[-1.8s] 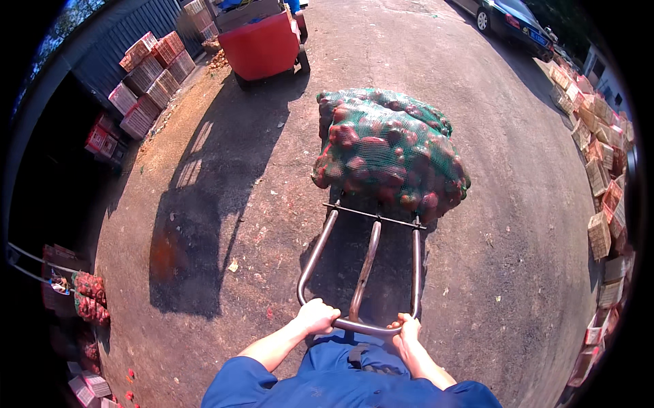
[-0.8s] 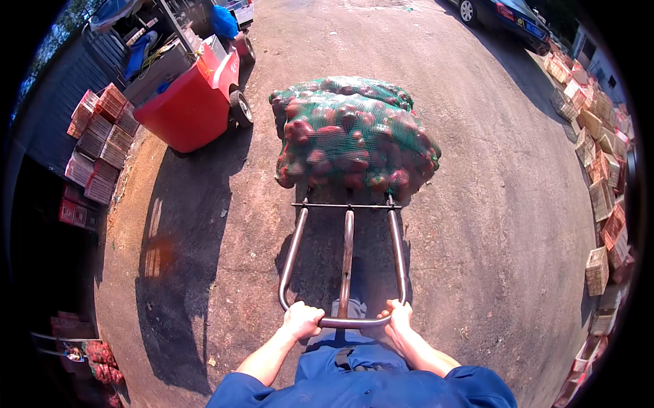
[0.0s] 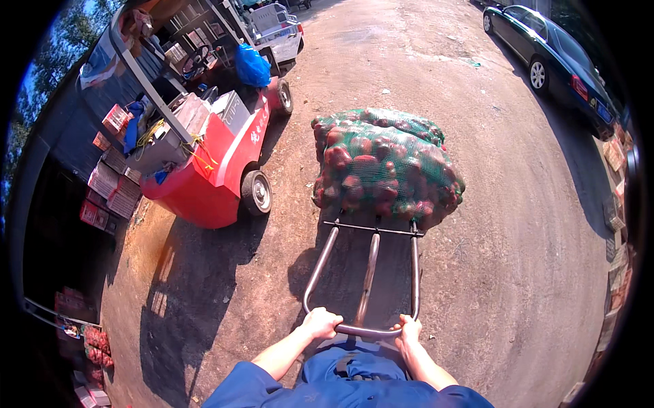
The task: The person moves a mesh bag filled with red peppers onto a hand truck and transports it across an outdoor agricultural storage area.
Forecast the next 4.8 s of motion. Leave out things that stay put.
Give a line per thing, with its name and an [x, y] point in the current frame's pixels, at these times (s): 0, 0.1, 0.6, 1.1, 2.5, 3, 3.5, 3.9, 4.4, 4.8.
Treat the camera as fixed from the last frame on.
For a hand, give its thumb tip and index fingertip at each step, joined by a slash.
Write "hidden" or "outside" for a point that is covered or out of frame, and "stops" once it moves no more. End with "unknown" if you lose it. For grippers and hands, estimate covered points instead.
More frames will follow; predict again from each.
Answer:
metal hand truck: [376, 238] [382, 214] [389, 135] [385, 84] [384, 30] [383, 23] [381, 15] [380, 11] [377, 6] [376, 4]
green mesh bag of red peppers: [387, 174] [390, 154] [389, 94] [386, 58] [383, 18] [380, 14] [378, 7] [376, 4] stops
green mesh bag of red peppers: [381, 120] [383, 105] [379, 61] [379, 36] [378, 7] [374, 4] outside outside stops
left hand: [333, 329]/[333, 326] [344, 305]/[343, 301] [371, 199]/[370, 196] [369, 120]/[368, 118] [379, 37]/[379, 37] [382, 28]/[382, 28] [378, 19]/[378, 20] [379, 13]/[379, 13] [375, 9]/[375, 10] [374, 6]/[374, 6]
right hand: [403, 316]/[405, 317] [411, 291]/[413, 293] [424, 193]/[426, 194] [412, 117]/[414, 118] [402, 41]/[404, 42] [402, 33]/[403, 32] [395, 23]/[396, 23] [395, 18]/[396, 17] [390, 11]/[390, 11] [387, 9]/[387, 9]

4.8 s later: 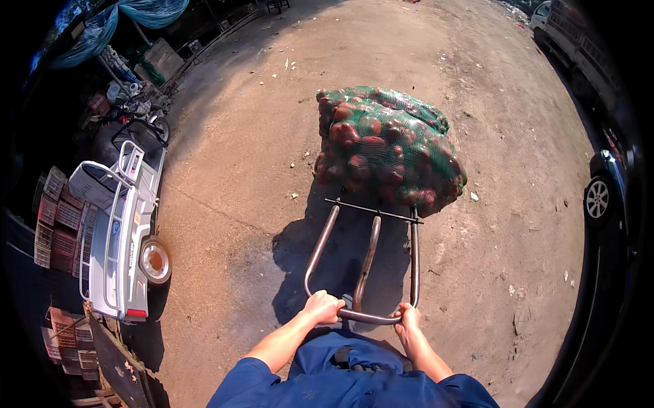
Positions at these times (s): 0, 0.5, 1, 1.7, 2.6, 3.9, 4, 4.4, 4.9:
metal hand truck: [377, 220] [399, 116] [397, 61] [392, 23] [388, 3] outside outside outside outside
green mesh bag of red peppers: [389, 159] [398, 76] [396, 36] [388, 10] outside outside outside outside outside
green mesh bag of red peppers: [386, 101] [391, 42] [389, 13] outside outside outside outside outside outside
left hand: [335, 312]/[336, 309] [384, 176]/[385, 175] [389, 92]/[389, 91] [388, 37]/[388, 36] [389, 9]/[388, 10] outside outside outside outside
right hand: [403, 303]/[404, 304] [438, 178]/[439, 179] [429, 98]/[430, 98] [418, 43]/[419, 42] [410, 14]/[411, 13] outside outside outside outside

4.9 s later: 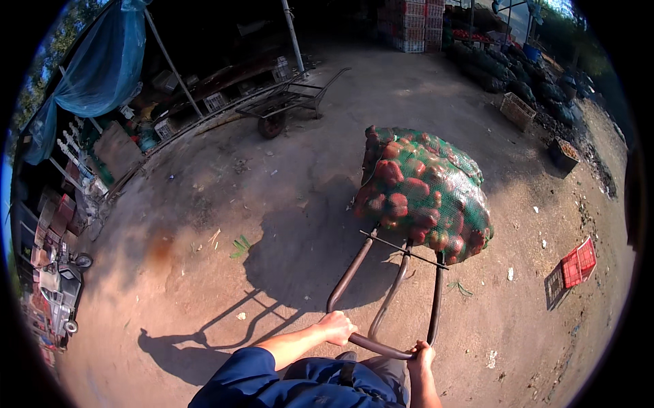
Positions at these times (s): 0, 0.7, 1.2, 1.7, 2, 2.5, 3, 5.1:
metal hand truck: [406, 259] [435, 160] [439, 125] [435, 99] [432, 88] [420, 72] [411, 58] [347, 30]
green mesh bag of red peppers: [424, 201] [435, 122] [431, 95] [426, 75] [418, 66] [407, 55] [398, 44] [340, 24]
green mesh bag of red peppers: [429, 144] [430, 85] [421, 65] [416, 51] [406, 45] [395, 37] [388, 31] [336, 17]
left hand: [344, 336]/[345, 332] [410, 216]/[411, 215] [435, 165]/[434, 165] [439, 128]/[438, 129] [446, 110]/[445, 112] [433, 87]/[433, 88] [427, 69]/[426, 70] [356, 36]/[355, 37]
right hand: [420, 343]/[420, 343] [467, 221]/[466, 222] [478, 170]/[479, 170] [471, 131]/[471, 132] [472, 114]/[473, 114] [455, 93]/[457, 93] [444, 71]/[445, 71] [364, 33]/[365, 33]

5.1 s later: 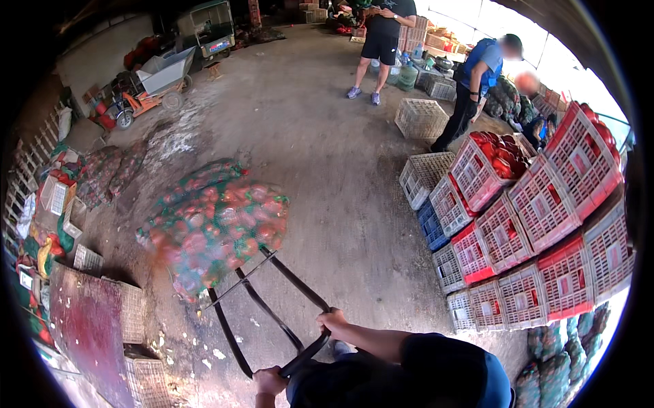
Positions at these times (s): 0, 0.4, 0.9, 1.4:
metal hand truck: [246, 285] [219, 232] [187, 187] [174, 156]
green mesh bag of red peppers: [217, 235] [197, 190] [171, 158] [156, 140]
green mesh bag of red peppers: [198, 182] [182, 150] [154, 135] [140, 126]
left hand: [285, 378]/[281, 376] [244, 320]/[245, 319] [202, 248]/[202, 248] [191, 187]/[192, 189]
right hand: [317, 320]/[321, 319] [276, 263]/[280, 262] [232, 202]/[236, 201] [217, 155]/[219, 154]

